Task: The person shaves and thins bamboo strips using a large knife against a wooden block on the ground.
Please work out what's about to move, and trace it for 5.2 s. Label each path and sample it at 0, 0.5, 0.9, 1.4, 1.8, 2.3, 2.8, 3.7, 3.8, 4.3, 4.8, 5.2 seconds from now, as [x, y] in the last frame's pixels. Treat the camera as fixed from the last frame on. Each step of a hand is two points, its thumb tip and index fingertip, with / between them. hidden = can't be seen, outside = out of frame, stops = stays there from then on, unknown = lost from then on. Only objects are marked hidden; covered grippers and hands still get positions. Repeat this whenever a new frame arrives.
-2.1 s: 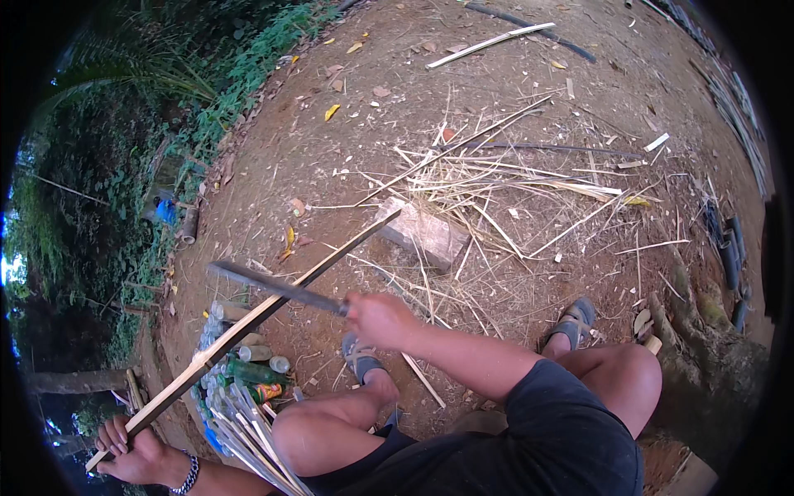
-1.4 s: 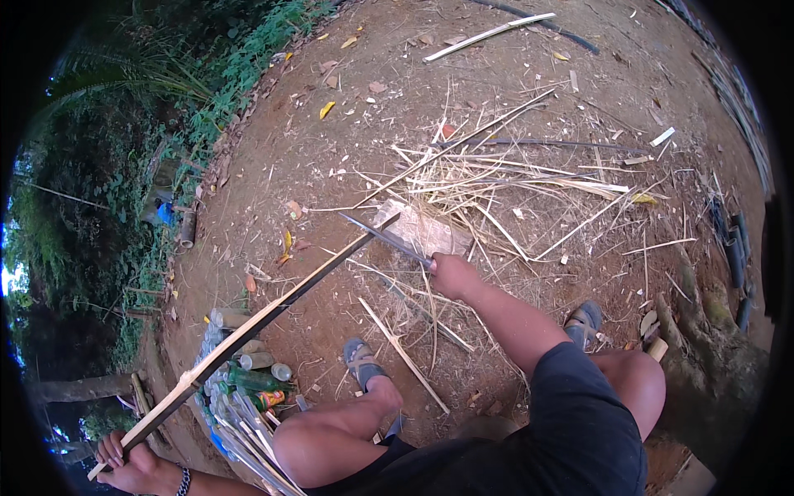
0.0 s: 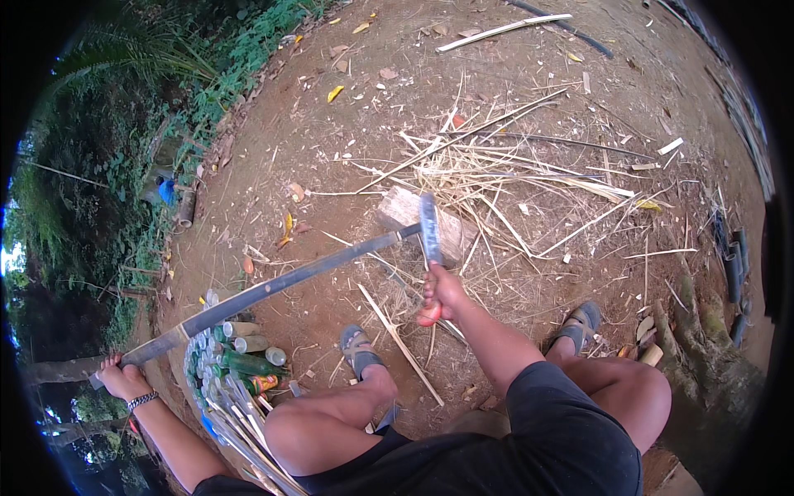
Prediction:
large knife with red-brown handle: [432, 244] [418, 244] [425, 242] [401, 259] [497, 231] [539, 222] [640, 259] hidden hidden [591, 328] [551, 324] [555, 327]
long bamboo strip with one dark side: [268, 288] [278, 286] [273, 289] [272, 296] [249, 329] [264, 378] [276, 379] [348, 427] [377, 447] [179, 393] [173, 396] [181, 362]
left hand: [103, 361]/[105, 363] [106, 363]/[106, 363] [109, 364]/[111, 364] [115, 381]/[121, 378] [121, 430]/[127, 421] [138, 452]/[144, 450] [148, 404]/[155, 392] [491, 421]/[521, 413] [413, 422]/[409, 413] [96, 387]/[95, 354] [98, 381]/[100, 364] [146, 349]/[137, 325]
right hand: [421, 270]/[419, 287] [417, 263]/[413, 280] [418, 265]/[412, 283] [406, 287]/[406, 306] [448, 246]/[451, 252] [487, 235]/[490, 237] [606, 239]/[599, 241] outside/[627, 441] outside/[592, 468] [524, 391]/[539, 369] [509, 391]/[523, 372] [512, 391]/[530, 370]

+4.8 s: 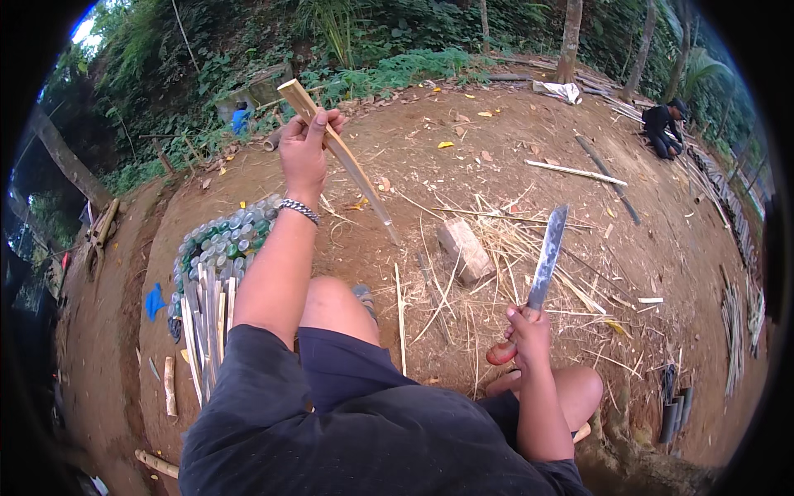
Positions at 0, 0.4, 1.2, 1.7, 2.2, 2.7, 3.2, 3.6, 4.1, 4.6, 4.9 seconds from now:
large knife with red-brown handle: [545, 270] [546, 275] [554, 198] [533, 223] [549, 227] [711, 99] [545, 218] [690, 66] [541, 229] [686, 67] [529, 235]
long bamboo strip with one dark side: [354, 170] [352, 169] [482, 235] [513, 266] [519, 272] [514, 270] [512, 266] [511, 270] [507, 270] [498, 257] [502, 265]
left hand: [320, 114]/[324, 113] [352, 142]/[346, 131] [505, 189]/[508, 194] [532, 259]/[523, 267] [535, 275]/[524, 280] [528, 274]/[520, 271] [529, 276]/[520, 273] [526, 285]/[522, 272] [524, 277]/[515, 274] [514, 269]/[505, 269] [515, 275]/[506, 281]
right hand: [509, 310]/[518, 307] [511, 312]/[522, 310] [582, 253]/[592, 242] [602, 242]/[602, 235] [624, 227]/[626, 229] [720, 168]/[724, 162] [628, 228]/[627, 228] [719, 171]/[726, 165] [618, 229]/[623, 228] [721, 175]/[728, 165] [612, 243]/[617, 243]

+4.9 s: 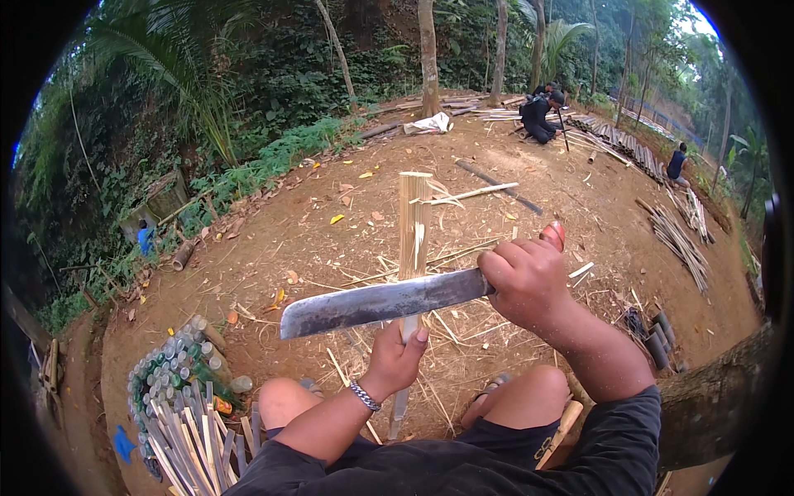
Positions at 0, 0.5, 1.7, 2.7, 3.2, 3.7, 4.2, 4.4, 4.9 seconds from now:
large knife with red-brown handle: [416, 295] [448, 142] [565, 40] [455, 211] [553, 39] [522, 170] [405, 288] [392, 298] [432, 117]
long bamboo strip with one dark side: [408, 325] [407, 329] [422, 334] [416, 319] [399, 309] [384, 307] [398, 315] [407, 319] [402, 334]
left hand: [423, 329]/[419, 336] [424, 338]/[421, 348] [435, 347]/[429, 350] [431, 328]/[425, 331] [414, 317]/[411, 314] [380, 310]/[399, 299] [402, 318]/[407, 312] [409, 325]/[413, 319] [407, 338]/[412, 332]
right hand: [495, 268]/[499, 266] [552, 144]/[554, 139] [601, 120]/[605, 109] [540, 173]/[542, 166] [614, 109]/[616, 102] [525, 249]/[528, 248] [485, 273]/[486, 264] [472, 272]/[466, 264] [538, 150]/[543, 148]

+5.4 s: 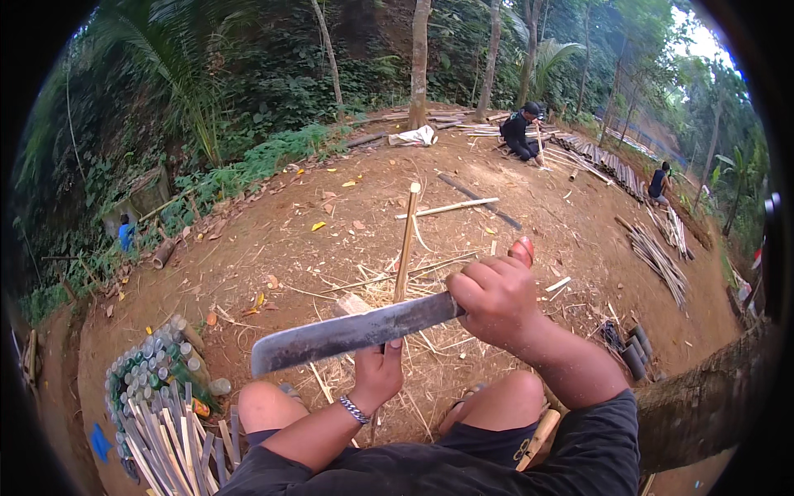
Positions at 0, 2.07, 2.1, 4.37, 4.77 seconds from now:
large knife with red-brown handle: [387, 322] [470, 214] [473, 201] [438, 337] [441, 339]
long bamboo strip with one dark side: [395, 332] [416, 324] [415, 323] hidden [335, 247]
left hand: [399, 336]/[397, 331] [417, 333]/[421, 332] [416, 334]/[420, 333] unknown
right hand: [467, 284]/[470, 284] [545, 174]/[547, 164] [552, 164]/[553, 156] [448, 377]/[453, 375] [449, 382]/[455, 376]

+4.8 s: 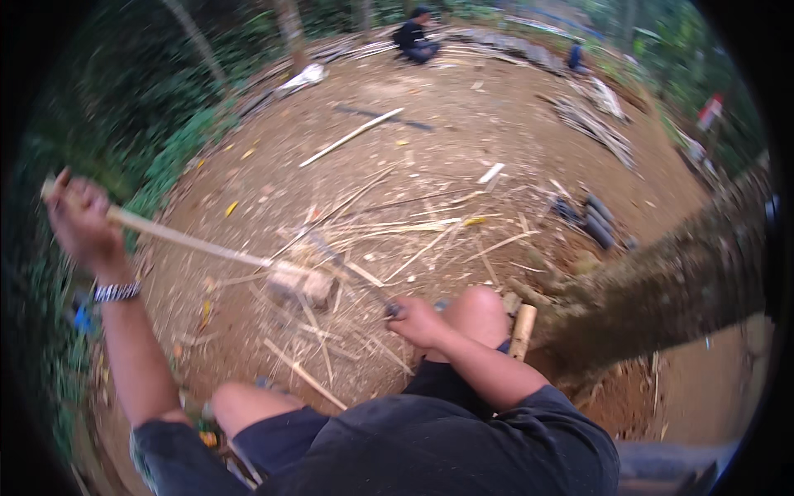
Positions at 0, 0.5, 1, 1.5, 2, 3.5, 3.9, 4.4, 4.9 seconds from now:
large knife with red-brown handle: [362, 281] [355, 278] [261, 314] [222, 352] [278, 310] [299, 289] [331, 281] [375, 276] [212, 382]
long bamboo strip with one dark side: [198, 246] [180, 271] [188, 326] [207, 360] [206, 356] [226, 328] [218, 326] [199, 334] [213, 359]
left hand: [55, 191]/[72, 171] [25, 289]/[49, 241] [78, 445]/[91, 400] outside/[141, 472] outside/[141, 472] unknown
right hand: [388, 324]/[393, 316] [373, 321]/[378, 301] [290, 351]/[296, 339] [277, 360]/[278, 352] [303, 333]/[307, 330] [323, 299]/[325, 298] [345, 302]/[348, 304] [362, 309]/[368, 305] [272, 382]/[268, 373]

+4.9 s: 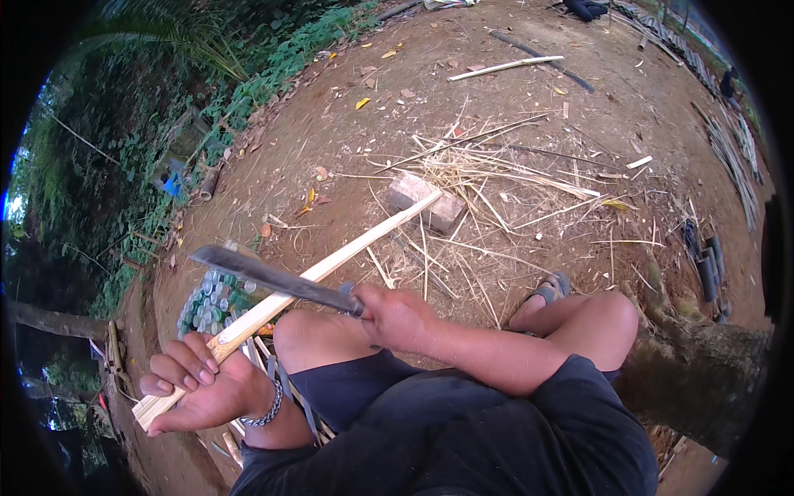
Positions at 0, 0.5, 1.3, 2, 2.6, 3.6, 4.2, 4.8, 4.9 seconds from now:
large knife with red-brown handle: [300, 288] [391, 234] [271, 344] [378, 250] [338, 272] [434, 225] [385, 214] [413, 215] [429, 215]
long bamboo strip with one dark side: [316, 273] [318, 269] [318, 282] [321, 285] [322, 275] [326, 241] stops
left hand: [148, 435]/[167, 385] [148, 442]/[167, 392] [174, 464]/[190, 417] [177, 465]/[191, 418] [167, 461]/[181, 415] [98, 394]/[130, 351] [87, 390]/[118, 347] [112, 388]/[138, 355] [117, 388]/[140, 359]
right hand: [371, 306]/[371, 294] [418, 278]/[420, 271] [354, 361]/[339, 338] [410, 301]/[411, 291] [402, 296]/[400, 288] [447, 246]/[450, 244] [410, 252]/[410, 249] [427, 253]/[428, 251] [441, 253]/[442, 250]

